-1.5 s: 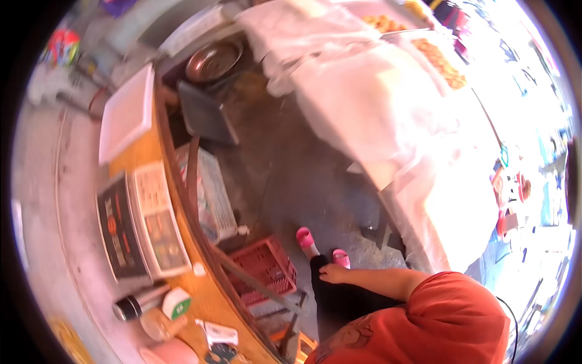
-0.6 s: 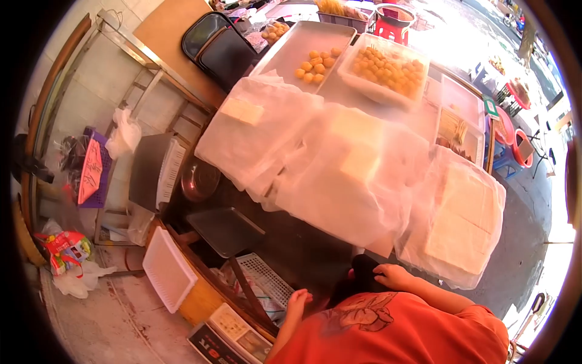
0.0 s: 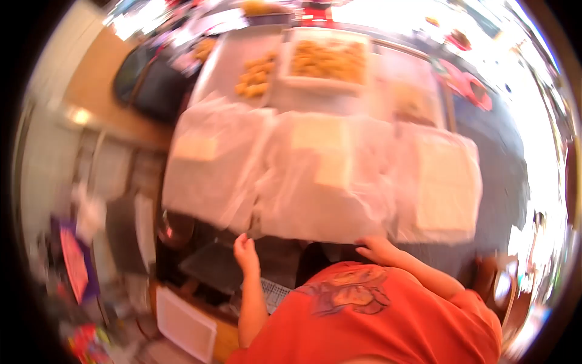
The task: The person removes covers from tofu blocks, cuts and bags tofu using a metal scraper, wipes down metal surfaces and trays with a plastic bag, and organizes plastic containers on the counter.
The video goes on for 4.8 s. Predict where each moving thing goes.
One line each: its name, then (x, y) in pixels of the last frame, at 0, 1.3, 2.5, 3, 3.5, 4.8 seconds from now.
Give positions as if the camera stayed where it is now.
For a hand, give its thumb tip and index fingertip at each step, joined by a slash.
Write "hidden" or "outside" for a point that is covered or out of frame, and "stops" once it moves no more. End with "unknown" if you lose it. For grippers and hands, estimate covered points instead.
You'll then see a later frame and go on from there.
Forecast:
thin white cover cloth: (436, 185) (433, 184) (487, 91) (479, 142) (447, 182) (428, 187)
thin white cover cloth: (326, 177) (326, 177) (326, 177) (326, 177) (326, 177) (314, 169)
left hand: (249, 241)/(243, 236) (401, 228)/(392, 226) (484, 27)/(480, 19) (437, 123)/(435, 115) (391, 197)/(387, 188) (321, 203)/(316, 194)
right hand: (359, 250)/(358, 243) (470, 228)/(468, 228) (558, 137)/(562, 128) (528, 189)/(528, 175) (488, 232)/(488, 220) (466, 247)/(469, 237)

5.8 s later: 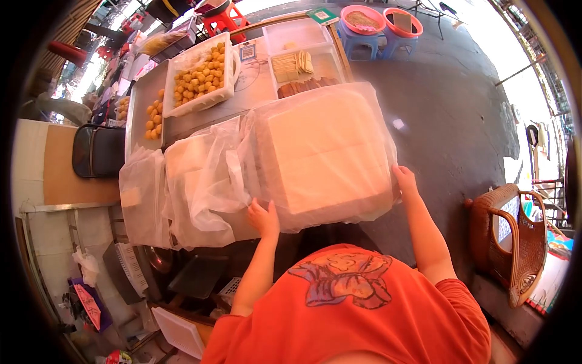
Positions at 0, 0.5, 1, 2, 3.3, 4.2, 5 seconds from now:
white perforated plastic tray: (179, 332) (179, 332) (179, 332) (175, 336) (179, 278) (330, 155) (318, 152)
left hand: (270, 204)/(254, 197) (292, 218)/(280, 203) (286, 229)/(267, 219) (189, 322)/(190, 326) (167, 302)/(169, 291) (274, 198)/(267, 190) (276, 178)/(269, 175)
right hand: (394, 165)/(391, 169) (396, 176)/(405, 159) (407, 178)/(413, 168) (348, 197)/(356, 184) (250, 278)/(241, 266) (393, 156)/(398, 148) (380, 146)/(374, 145)

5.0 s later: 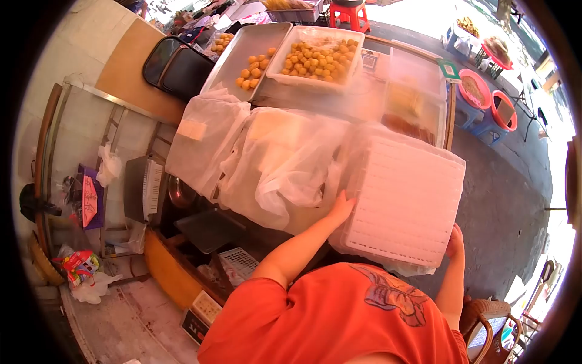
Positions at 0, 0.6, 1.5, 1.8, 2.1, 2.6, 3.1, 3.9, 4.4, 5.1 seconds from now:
thin white cover cloth: (344, 187) (344, 187) (343, 187) (343, 207) outside (376, 311) (398, 262) (415, 276) stops
white perforated plastic tray: (405, 200) (406, 198) (414, 202) (439, 187) (494, 142) hidden hidden hidden hidden hidden
square metal sheet: hidden hidden hidden hidden hidden (424, 223) (405, 203) (420, 216) (436, 190) (261, 226)
left hand: (355, 198)/(347, 190) (355, 198)/(353, 194) (347, 185)/(345, 190) (354, 166)/(353, 168) (349, 110)/(348, 93) (314, 154)/(302, 139) (322, 187)/(312, 175) (350, 220)/(347, 212) (346, 215)/(343, 195) (166, 162)/(182, 140)
right hand: (448, 222)/(443, 217) (450, 226)/(446, 222) (457, 221)/(449, 223) (481, 208)/(474, 206) (531, 182)/(532, 161) (486, 188)/(491, 172) (477, 200)/(491, 186) (477, 212)/(476, 209) (500, 196)/(488, 191) (396, 180)/(369, 163)

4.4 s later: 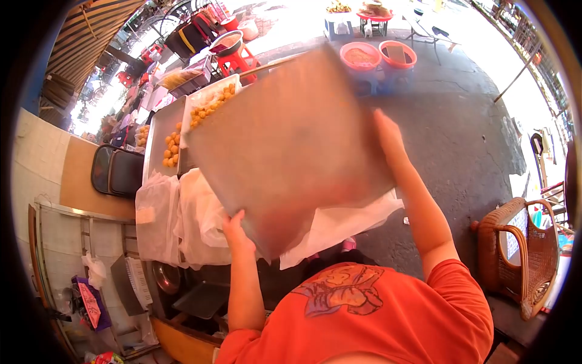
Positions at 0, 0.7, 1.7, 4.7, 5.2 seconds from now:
thin white cover cloth: (336, 227) (336, 227) (298, 198) (302, 167) (309, 176)
square metal sheet: (291, 150) (216, 219) (138, 227) hidden hidden
left hand: (243, 212)/(237, 200) (119, 227)/(125, 211) (103, 276)/(108, 261) unknown
right hand: (378, 112)/(371, 119) (234, 161)/(218, 163) (314, 228)/(318, 208) (313, 121)/(311, 120) (316, 169)/(312, 171)

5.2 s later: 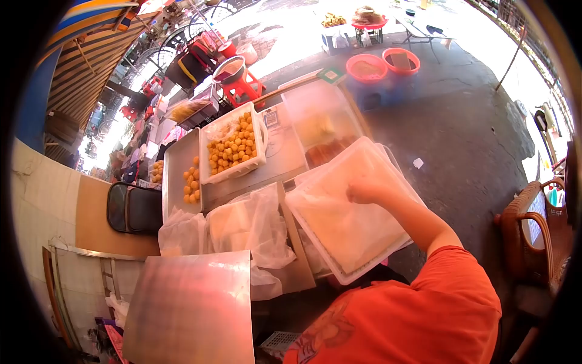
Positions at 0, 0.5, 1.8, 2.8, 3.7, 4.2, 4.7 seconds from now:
thin white cover cloth: (350, 205) (364, 221) hidden hidden hidden hidden hidden
thin white cover cloth: (250, 229) hidden (250, 250) (260, 260) (283, 260) (213, 303) (179, 336)
thin white cover cloth: (182, 235) (182, 235) (182, 235) (182, 235) (171, 263) (159, 329) outside
square metal sheet: hidden hidden (363, 210) (342, 217) stops
right hand: (356, 195)/(352, 198) (358, 173)/(352, 172) (415, 173)/(415, 165) (287, 271)/(283, 264) (300, 255)/(301, 237) (193, 344)/(176, 328) outside/(174, 357)

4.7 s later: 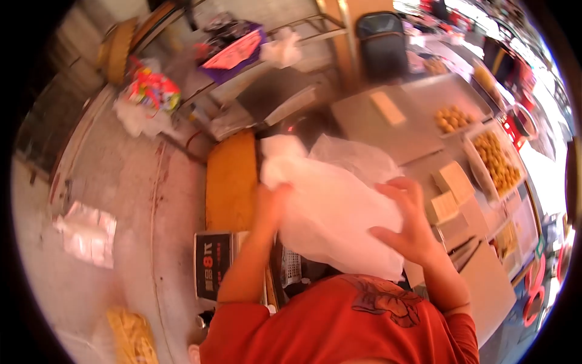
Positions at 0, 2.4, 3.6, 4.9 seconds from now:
crumpled white cloth: hidden hidden (381, 185) (428, 200)

